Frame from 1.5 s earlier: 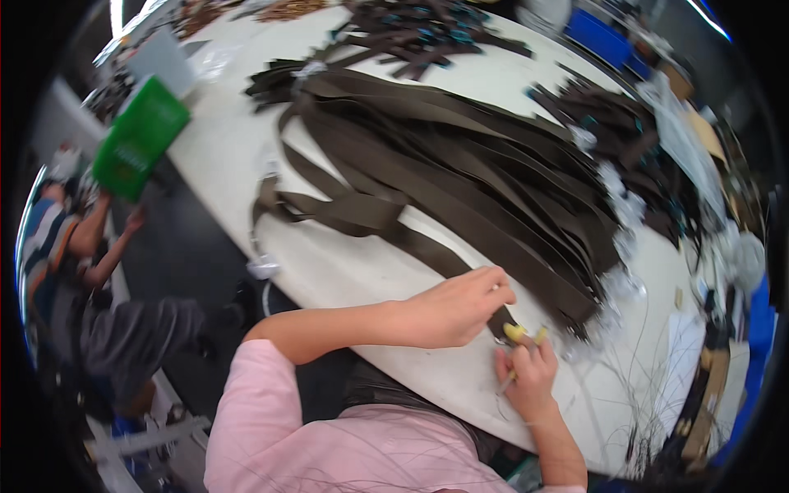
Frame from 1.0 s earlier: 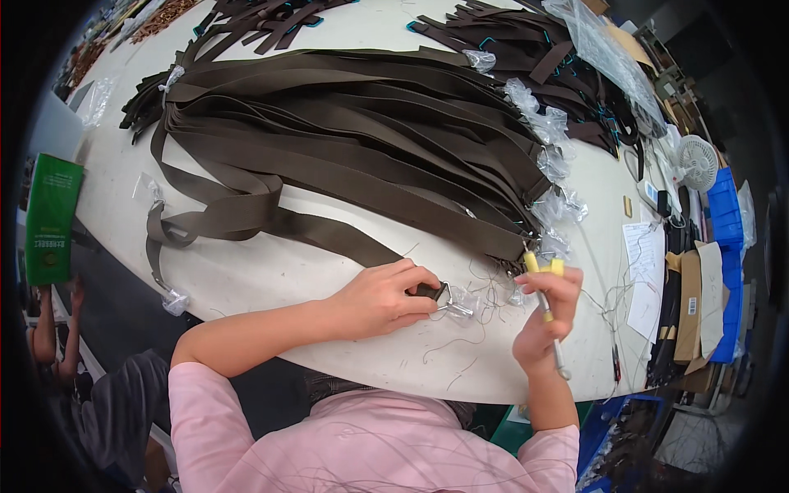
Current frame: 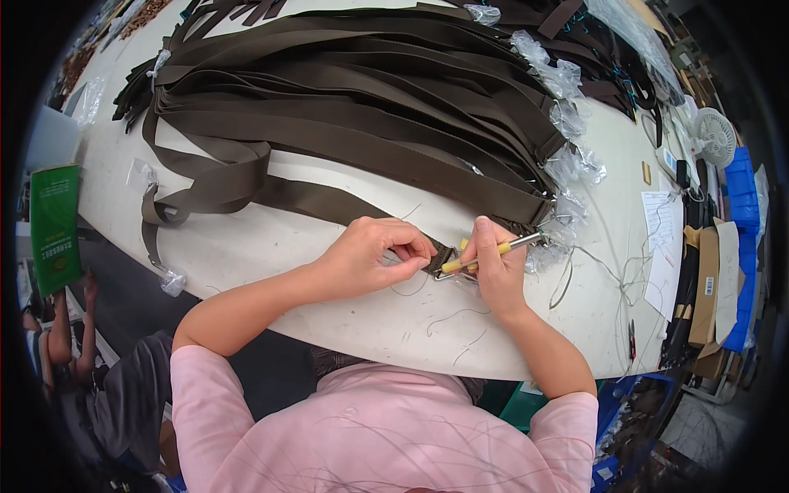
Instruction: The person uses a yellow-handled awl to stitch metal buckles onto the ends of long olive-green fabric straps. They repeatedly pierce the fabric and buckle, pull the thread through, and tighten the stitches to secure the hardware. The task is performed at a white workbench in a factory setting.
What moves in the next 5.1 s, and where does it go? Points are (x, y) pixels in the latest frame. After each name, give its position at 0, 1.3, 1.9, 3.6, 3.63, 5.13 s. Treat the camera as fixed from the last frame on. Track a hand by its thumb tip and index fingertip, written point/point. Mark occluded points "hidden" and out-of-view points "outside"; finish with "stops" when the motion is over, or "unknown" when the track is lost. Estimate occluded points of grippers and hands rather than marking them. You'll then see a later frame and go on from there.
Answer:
yellow-handled awl: (488, 254) (512, 259) (490, 256) (486, 256) (486, 256) (502, 249)
left hand: (420, 262)/(429, 254) (408, 238)/(419, 227) (430, 259)/(422, 255) (429, 254)/(421, 252) (429, 254)/(421, 252) (433, 242)/(429, 240)
right hand: (481, 218)/(466, 260) (524, 218)/(494, 261) (494, 218)/(473, 260) (482, 221)/(462, 258) (482, 221)/(462, 258) (502, 215)/(478, 247)

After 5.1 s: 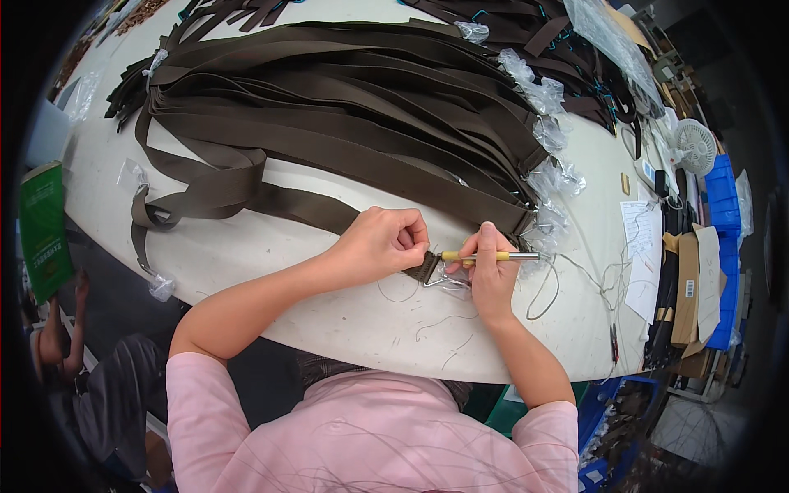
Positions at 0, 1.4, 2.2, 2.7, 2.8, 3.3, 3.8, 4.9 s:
yellow-handled awl: (487, 256) (483, 258) (494, 263) (484, 272) (483, 273) (479, 273) (492, 274) (542, 278)
left hand: (420, 250)/(416, 249) (413, 261)/(413, 253) (388, 229)/(399, 212) (397, 278)/(425, 246) (397, 278)/(424, 244) (397, 276)/(423, 245) (398, 276)/(419, 240) (428, 275)/(426, 257)
right hand: (487, 223)/(464, 255) (482, 229)/(459, 255) (496, 233)/(470, 260) (481, 239)/(459, 276) (479, 240)/(457, 277) (472, 242)/(452, 277) (492, 241)/(468, 277) (562, 290)/(530, 240)

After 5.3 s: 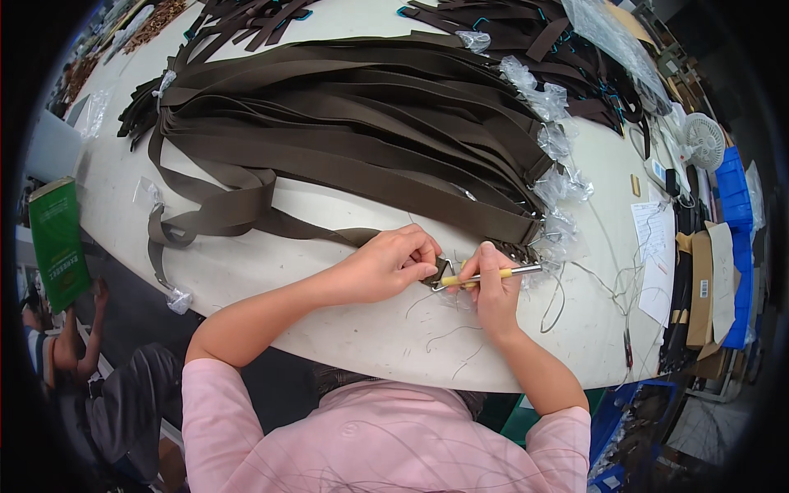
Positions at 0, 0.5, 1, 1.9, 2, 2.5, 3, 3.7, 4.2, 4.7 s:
yellow-handled awl: (488, 276) (481, 276) (515, 275) (496, 275) (492, 274) (500, 277) (495, 280) (490, 274) stops
left hand: (429, 271)/(422, 267) (430, 268)/(422, 266) (411, 282)/(434, 248) (426, 270)/(424, 268) (424, 270)/(426, 266) (423, 301)/(428, 270) (427, 294)/(436, 274) (431, 264)/(423, 266) stops
right hand: (486, 244)/(463, 279) (476, 244)/(456, 276) (524, 242)/(494, 275) (499, 243)/(469, 275) (490, 243)/(464, 275) (507, 244)/(478, 278) (506, 249)/(474, 282) (487, 242)/(462, 272) stops

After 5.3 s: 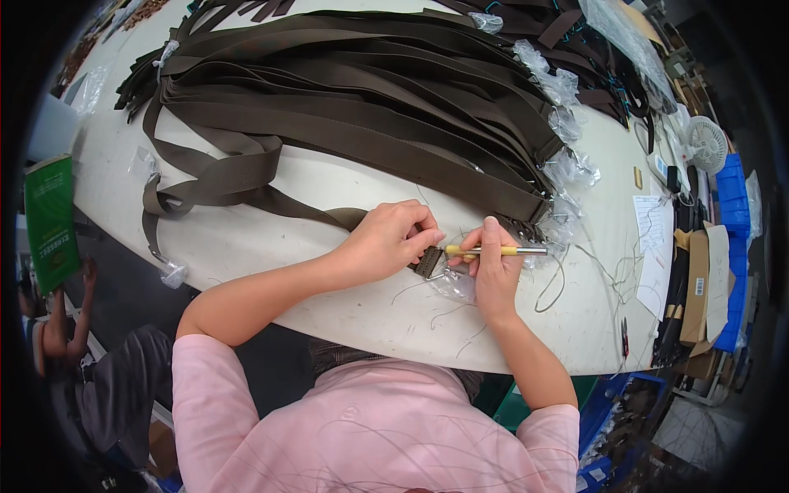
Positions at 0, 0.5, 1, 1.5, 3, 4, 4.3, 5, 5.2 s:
yellow-handled awl: (493, 250) (536, 265) (483, 262) (481, 263) (500, 261) (498, 253) (493, 241) (485, 241) (484, 241)
left hand: (438, 237)/(427, 241) (413, 246)/(426, 235) (399, 267)/(428, 246) (400, 265)/(426, 246) (410, 255)/(423, 235) (411, 254)/(416, 238) (405, 255)/(411, 243) (414, 249)/(412, 245) (412, 247)/(413, 243)
right hand: (492, 218)/(466, 246) (541, 231)/(508, 262) (479, 231)/(460, 264) (475, 232)/(457, 264) (506, 227)/(480, 262) (502, 220)/(473, 256) (494, 211)/(465, 244) (483, 211)/(457, 241) (479, 211)/(456, 240)

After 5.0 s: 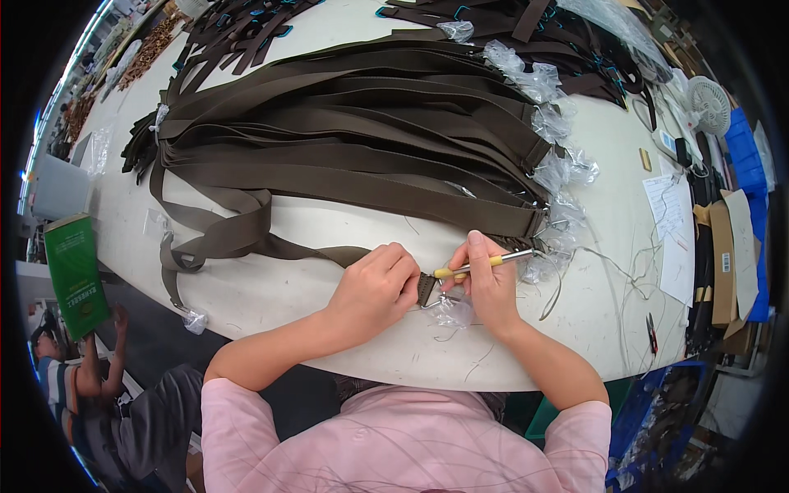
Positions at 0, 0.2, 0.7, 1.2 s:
yellow-handled awl: (482, 263) (481, 262) (481, 264) (531, 279)
left hand: (412, 279)/(408, 276) (411, 277)/(409, 274) (403, 275)/(409, 259) (351, 254)/(369, 240)
right hand: (474, 233)/(454, 266) (471, 233)/(453, 265) (475, 235)/(454, 265) (509, 261)/(499, 250)

